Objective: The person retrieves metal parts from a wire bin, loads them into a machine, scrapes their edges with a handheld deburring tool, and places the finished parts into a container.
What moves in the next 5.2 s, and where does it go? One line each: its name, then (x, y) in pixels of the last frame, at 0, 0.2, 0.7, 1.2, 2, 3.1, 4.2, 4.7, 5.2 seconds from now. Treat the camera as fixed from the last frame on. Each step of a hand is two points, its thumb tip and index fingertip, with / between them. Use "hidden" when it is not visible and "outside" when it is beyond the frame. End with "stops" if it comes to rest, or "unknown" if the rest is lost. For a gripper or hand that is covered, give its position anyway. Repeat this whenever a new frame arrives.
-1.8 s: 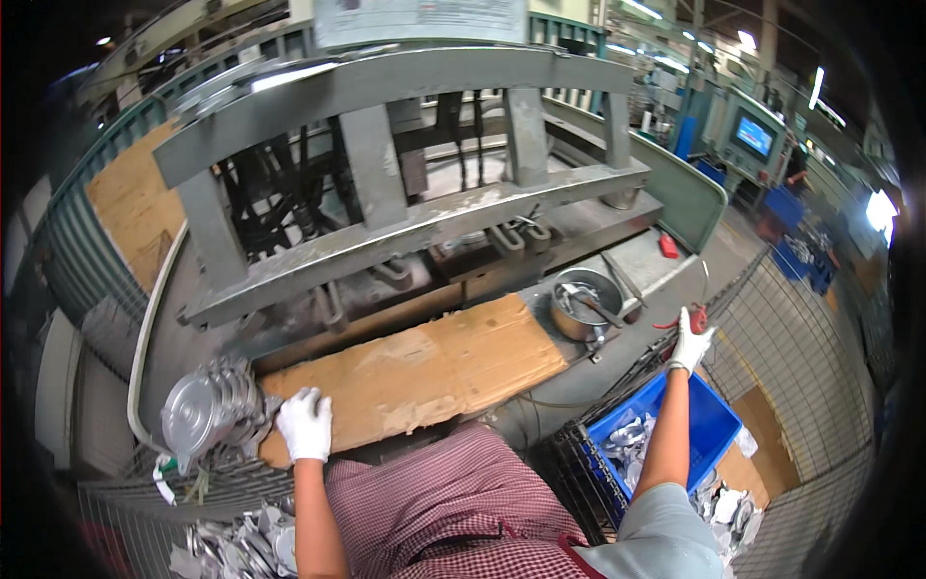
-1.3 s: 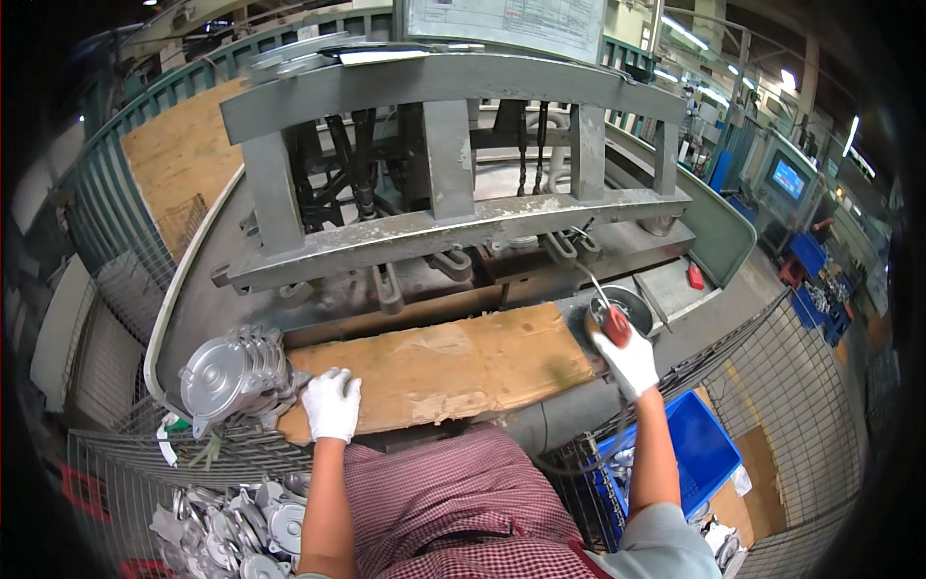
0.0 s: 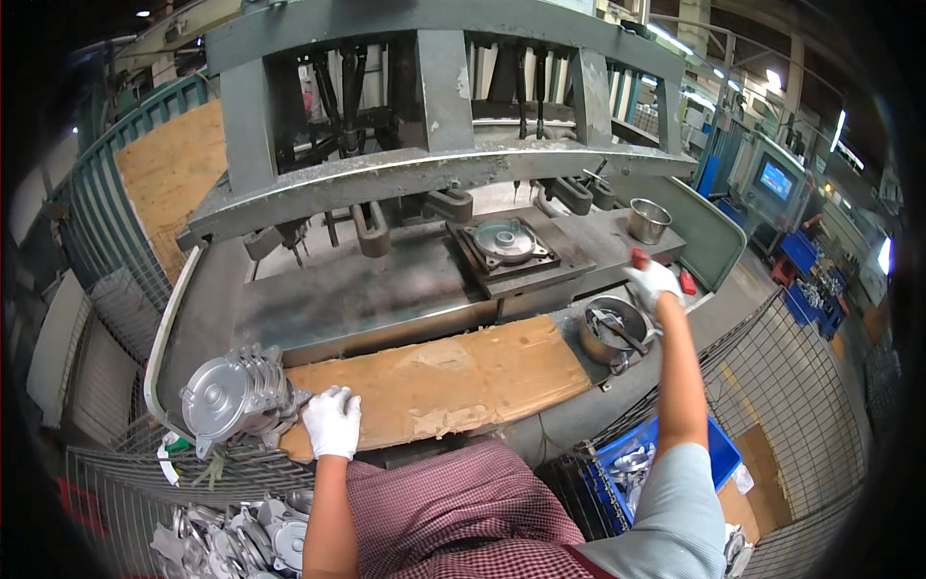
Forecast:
red air blow gun: (639, 261) (712, 313) (709, 345) (709, 345) (709, 345) (720, 311) (513, 391) (528, 399) (719, 303)
round cast metal cover: (505, 240) (505, 240) (505, 240) (392, 338) (424, 404) (425, 401) (421, 397) (423, 397) (425, 411)
round cast metal cover: (217, 397) (217, 397) (217, 397) (220, 399) (342, 283) (335, 276) stops
left hand: (356, 401)/(348, 396) (355, 403)/(347, 396) (343, 442)/(334, 428) (227, 435)/(205, 423) (350, 314)/(342, 308) (424, 450)/(383, 401) (420, 439)/(382, 396) (419, 441)/(386, 400) (430, 465)/(399, 442)
right hand: (623, 275)/(634, 272) (696, 319)/(709, 316) (490, 282)/(496, 269) (408, 385)/(414, 369) (676, 328)/(681, 324) (706, 310)/(715, 302) (518, 409)/(541, 389) (528, 417)/(553, 400) (704, 309)/(721, 289)

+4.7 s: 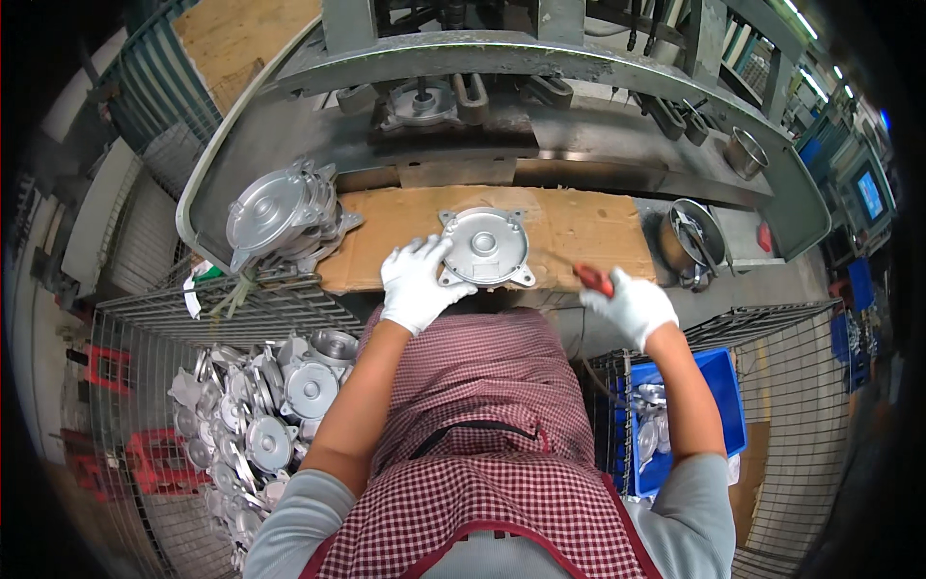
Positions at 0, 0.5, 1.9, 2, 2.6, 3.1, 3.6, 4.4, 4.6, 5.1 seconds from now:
red air blow gun: (592, 278) (790, 279) (778, 311) stops
dark long-handled brush: (697, 243) (697, 243) (697, 243) (697, 243) (719, 241) (692, 221) (565, 123) (694, 241) (703, 238) (703, 238)
round cast metal cover: (485, 246) (485, 259) (677, 413) (693, 419) hidden hidden hidden hidden hidden hidden
left hand: (468, 291)/(446, 240) (473, 318)/(450, 285) (428, 241)/(419, 232) (431, 242)/(423, 231) (431, 242)/(423, 232) (440, 239)/(430, 230) (435, 240)/(428, 235) (424, 249)/(417, 239) (444, 307)/(429, 273) (317, 357)/(306, 361)
right hand: (583, 298)/(610, 290) (772, 275)/(792, 267) (692, 379)/(682, 384) (722, 324)/(719, 332) (730, 270)/(734, 274) (699, 267)/(703, 264) (551, 111)/(564, 118) (697, 263)/(712, 252) (737, 268)/(743, 261) (750, 259)/(754, 257)

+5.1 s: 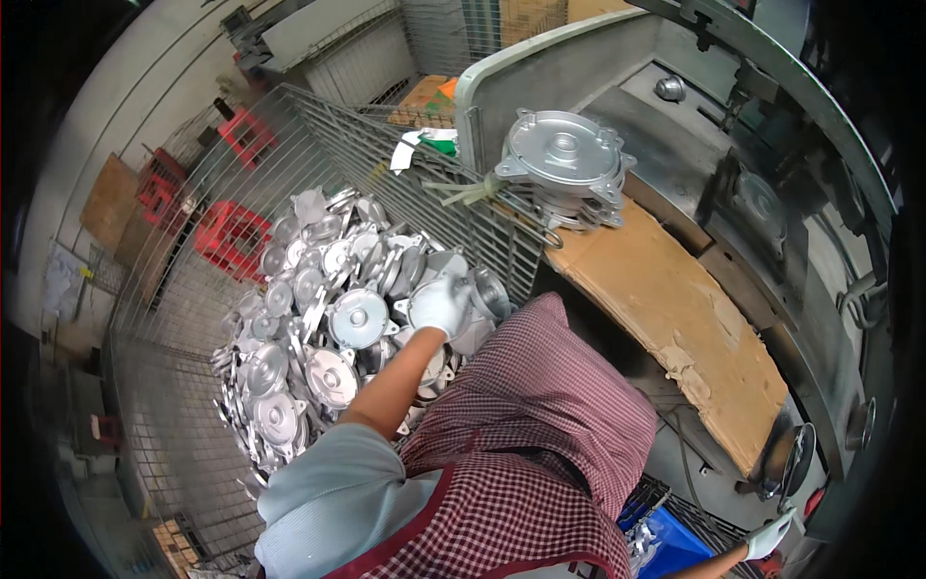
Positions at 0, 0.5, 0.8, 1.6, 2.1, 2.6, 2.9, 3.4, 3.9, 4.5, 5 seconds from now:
dark long-handled brush: (794, 462) (794, 462) (794, 462) (794, 462) (794, 462) (794, 462) (794, 462) (794, 462) (798, 480) (829, 352) (830, 419)
round cast metal cover: (437, 305) (475, 293) (451, 293) (555, 145) stops
left hand: (472, 289)/(457, 282) (453, 272)/(442, 278) (412, 253)/(415, 251) (678, 161)/(661, 148) (650, 273)/(654, 234) (636, 272)/(637, 247) (640, 270)/(639, 247) stops
right hand: (792, 512)/(793, 512) (788, 515)/(791, 515) (787, 519)/(790, 519) (781, 513)/(781, 514) (781, 516)/(778, 522) (783, 514)/(777, 518) (783, 514)/(777, 517) (786, 504)/(774, 513) (784, 489)/(796, 488) (824, 377)/(823, 378) (827, 444)/(826, 444)

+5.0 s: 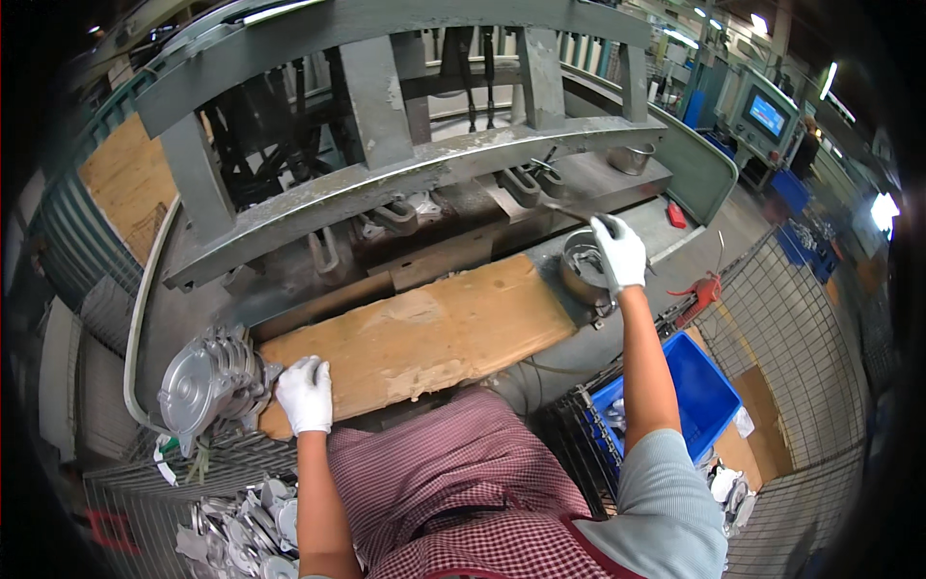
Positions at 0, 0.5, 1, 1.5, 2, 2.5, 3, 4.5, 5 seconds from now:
dark long-handled brush: (570, 213) (608, 270) stops
right hand: (595, 221)/(598, 218) (655, 271)/(662, 268) (650, 274)/(651, 282) (646, 275)/(649, 281) (653, 272)/(657, 277) stops

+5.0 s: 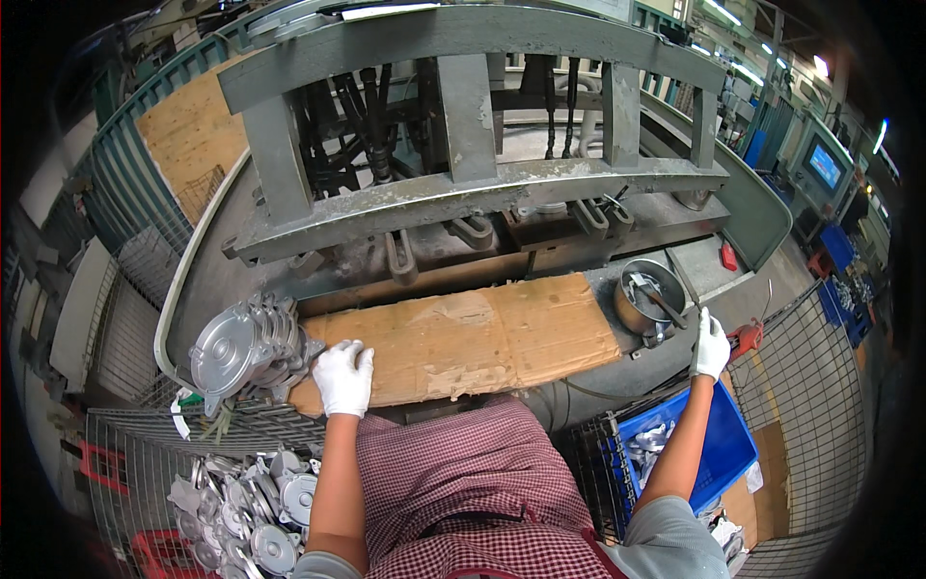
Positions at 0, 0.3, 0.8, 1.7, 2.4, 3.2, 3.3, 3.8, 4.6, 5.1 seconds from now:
red air blow gun: (747, 339) (747, 339) (747, 339) (752, 334) (607, 272) (582, 198) (601, 203) (739, 324) (738, 340) (738, 340)
round cast metal cover: (528, 197) (528, 197) (528, 197) (528, 197) (528, 197) (528, 197) (528, 197) (528, 197) (391, 264) (432, 360)
round cast metal cover: (223, 353) (223, 353) (223, 353) (223, 353) (223, 353) (223, 353) (223, 353) (223, 353) (223, 353) (249, 349)
left hand: (368, 353)/(358, 348) (368, 353)/(359, 349) (369, 353)/(358, 349) (368, 354)/(358, 349) (370, 354)/(362, 351) (373, 354)/(367, 352) (369, 354)/(363, 351) (367, 357)/(359, 355) (307, 414)/(296, 400) (293, 381)/(274, 381)

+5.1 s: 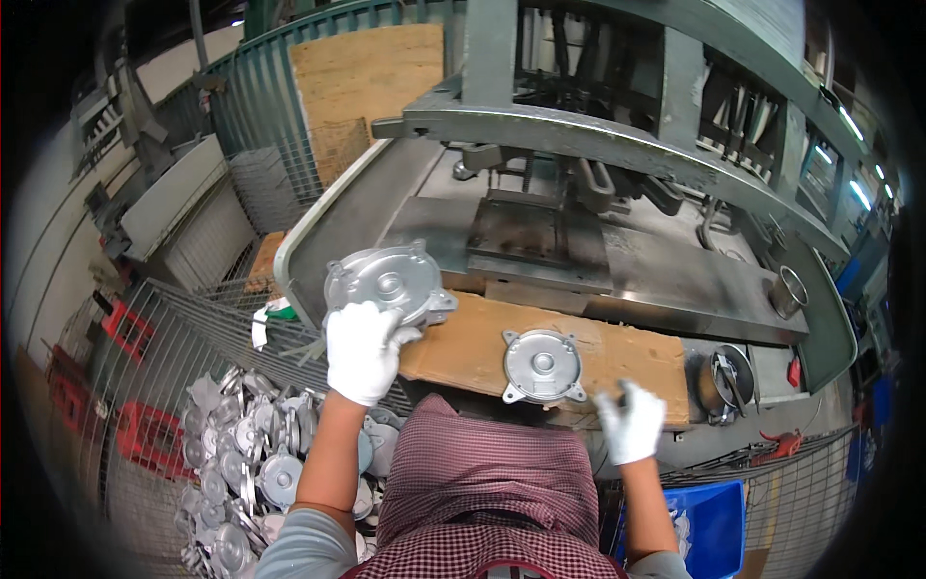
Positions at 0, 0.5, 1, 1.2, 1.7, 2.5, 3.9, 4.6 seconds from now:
red air blow gun: (786, 444) (786, 444) (786, 444) (786, 444) (799, 417) (600, 366) (802, 428) (784, 445)
round cast metal cover: (543, 365) (543, 365) (543, 365) (543, 365) (541, 362) (546, 364) (547, 385) (641, 466)
round cast metal cover: (389, 285) (520, 242) (522, 221) stops
left hand: (417, 333)/(398, 326) (520, 270)/(511, 263) (533, 268)/(521, 251) (532, 300)/(523, 272) (526, 402)/(514, 355) (533, 401)/(508, 341) (529, 438)/(507, 397) (595, 507)/(619, 452)
right hand: (600, 398)/(621, 386) (765, 407)/(769, 407) (765, 402)/(767, 402) (777, 422)/(786, 423) (786, 414)/(797, 409) (591, 377)/(613, 372) (790, 424)/(806, 428) (671, 468)/(648, 452)

